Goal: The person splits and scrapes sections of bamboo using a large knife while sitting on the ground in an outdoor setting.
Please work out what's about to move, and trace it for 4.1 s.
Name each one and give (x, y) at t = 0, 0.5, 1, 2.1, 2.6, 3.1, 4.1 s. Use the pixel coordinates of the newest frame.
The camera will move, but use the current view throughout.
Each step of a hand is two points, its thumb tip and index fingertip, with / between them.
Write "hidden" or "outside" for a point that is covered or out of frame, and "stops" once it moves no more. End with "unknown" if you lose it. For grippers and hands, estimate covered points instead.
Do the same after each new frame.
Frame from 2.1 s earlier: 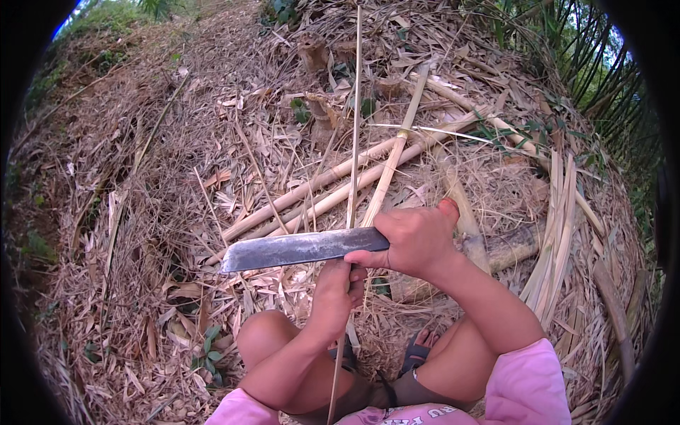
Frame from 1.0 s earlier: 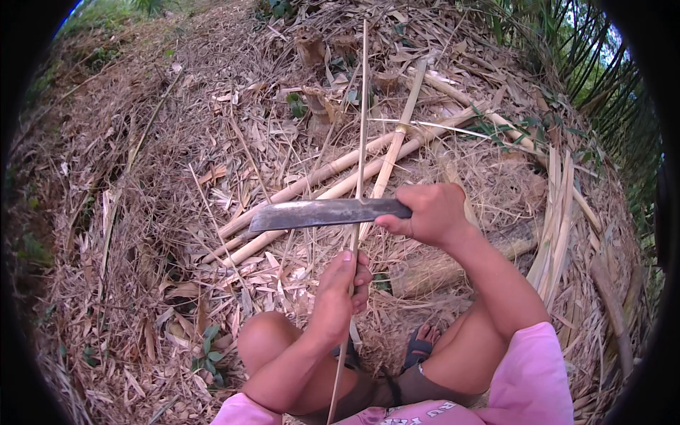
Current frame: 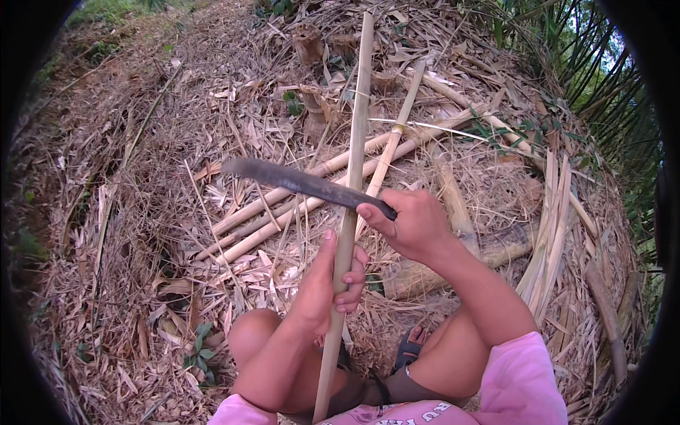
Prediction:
large knife with reddish handle: (327, 191) (360, 151) (379, 152) (406, 172) (332, 224) (335, 228) (306, 251)
long flat bamboo strip: (348, 221) (361, 215) (361, 210) (293, 183) (218, 224) (263, 240) (218, 245)
left hand: (331, 234)/(363, 259) (338, 231)/(363, 269) (335, 240)/(372, 264) (273, 194)/(297, 222) (168, 193)/(188, 189) (201, 183)/(217, 174) (145, 224)/(151, 214)
right hand: (359, 211)/(392, 218) (361, 212)/(375, 217) (365, 207)/(370, 212) (372, 201)/(376, 210) (332, 292)/(339, 267) (324, 293)/(331, 276) (328, 325)/(336, 295)

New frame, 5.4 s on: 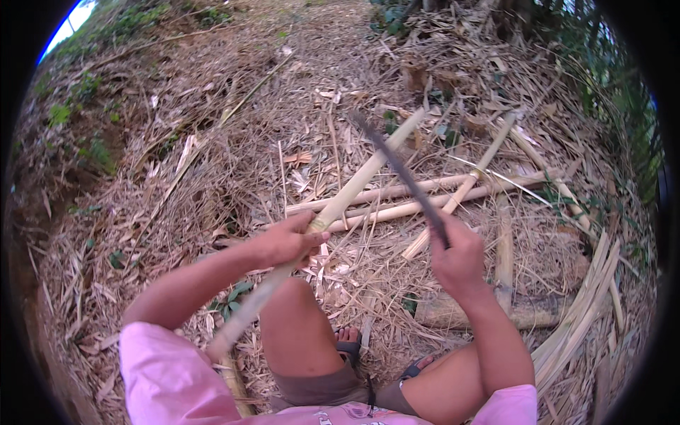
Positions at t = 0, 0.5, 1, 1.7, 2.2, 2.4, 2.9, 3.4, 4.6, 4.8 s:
large knife with reddish handle: (415, 191) (383, 245) (385, 255) (400, 229) (441, 194) (484, 176) (521, 178) (568, 194) (383, 253) (384, 263)
long flat bamboo strip: (322, 223) (409, 225) (411, 234) (407, 242) (413, 247) (422, 263) (422, 286) (418, 324) (396, 241) (398, 241)
left hand: (328, 231)/(326, 236) (388, 241)/(398, 256) (391, 262)/(393, 282) (387, 265)/(389, 286) (386, 276)/(389, 296) (391, 292)/(388, 311) (385, 313)/(379, 332) (367, 345)/(364, 358) (387, 258)/(378, 282) (389, 267)/(377, 292)
right hand: (433, 228)/(436, 209) (397, 269)/(422, 254) (394, 272)/(437, 262) (413, 249)/(452, 248) (454, 215)/(482, 223) (488, 198)/(509, 215) (522, 195)/(528, 215) (568, 206)/(560, 226) (391, 271)/(426, 269) (392, 277)/(430, 268)

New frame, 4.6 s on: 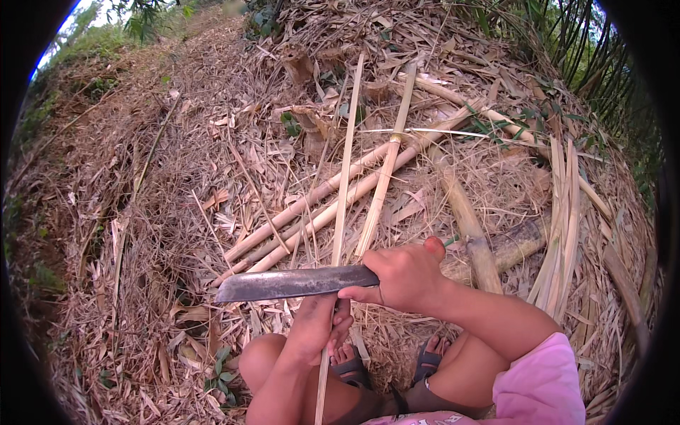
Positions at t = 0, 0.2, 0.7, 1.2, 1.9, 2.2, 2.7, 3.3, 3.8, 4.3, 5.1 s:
large knife with reddish handle: (327, 280) (333, 291) (367, 191) (337, 268) (361, 230) (345, 236) (396, 153) (476, 122) (497, 133) (504, 140) (337, 303)
long flat bamboo strip: (336, 260) (337, 260) (351, 276) (341, 279) (341, 283) (342, 288) (360, 295) (382, 325) (385, 329) (382, 317) (345, 282)
left hand: (334, 283)/(337, 313) (341, 292)/(341, 323) (354, 314)/(356, 315) (350, 314)/(351, 315) (349, 317)/(348, 320) (350, 325)/(349, 330) (366, 336)/(358, 342) (364, 375)/(361, 374) (371, 383)/(365, 386) (368, 365)/(364, 383) (354, 306)/(346, 338)
right hand: (344, 298)/(383, 274) (349, 303)/(387, 272) (383, 221)/(415, 215) (355, 287)/(393, 255) (376, 245)/(413, 218) (368, 239)/(408, 226) (404, 177)/(428, 181) (473, 137)/(478, 153) (483, 144)/(484, 157) (505, 145)/(493, 173) (353, 313)/(388, 281)

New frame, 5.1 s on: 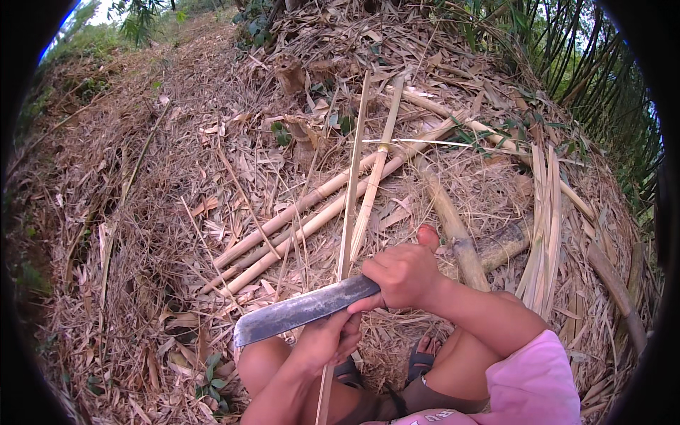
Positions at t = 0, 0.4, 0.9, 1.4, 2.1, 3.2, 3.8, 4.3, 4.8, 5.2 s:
large knife with reddish handle: (335, 297) (349, 270) (354, 217) (348, 250) (355, 239) (403, 167) (490, 156) (354, 203) (334, 280) (370, 217)
long flat bamboo strip: (342, 276) (340, 279) (347, 281) (349, 291) (347, 299) (361, 315) (370, 325) (338, 268) (336, 266) (332, 279)
left hand: (352, 300)/(346, 331) (353, 299)/(349, 323) (350, 296)/(351, 323) (356, 320)/(354, 341) (348, 335)/(357, 355) (353, 363)/(352, 380) (353, 373)/(359, 373) (328, 284)/(357, 301) (336, 290)/(349, 314) (327, 299)/(342, 310)
right hand: (351, 306)/(383, 275) (364, 287)/(396, 255) (373, 230)/(400, 227) (367, 231)/(394, 226) (375, 240)/(398, 227) (423, 169)/(436, 171) (492, 157)/(491, 181) (375, 219)/(396, 221) (348, 290)/(379, 262) (378, 234)/(408, 219)

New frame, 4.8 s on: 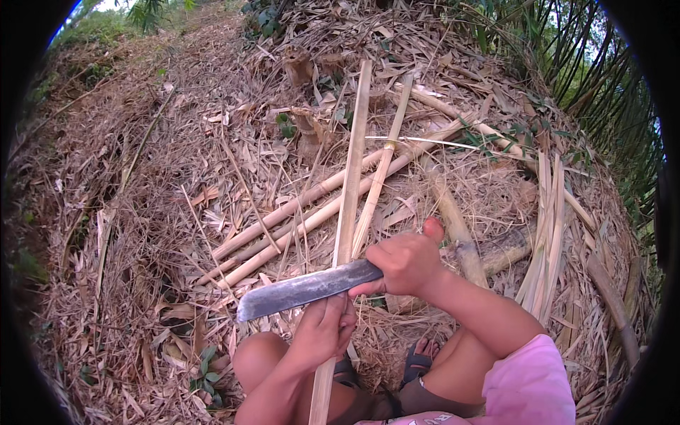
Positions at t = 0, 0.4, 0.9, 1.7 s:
large knife with reddish handle: (338, 279) (376, 217) (430, 141) (363, 208)
long flat bamboo strip: (341, 266) (336, 278) (369, 298) (338, 274)
left hand: (340, 291)/(352, 315) (330, 300)/(345, 311) (350, 336)/(360, 348) (327, 284)/(350, 289)
right hand: (352, 291)/(384, 263) (383, 234)/(415, 220) (437, 163)/(444, 179) (372, 232)/(380, 256)

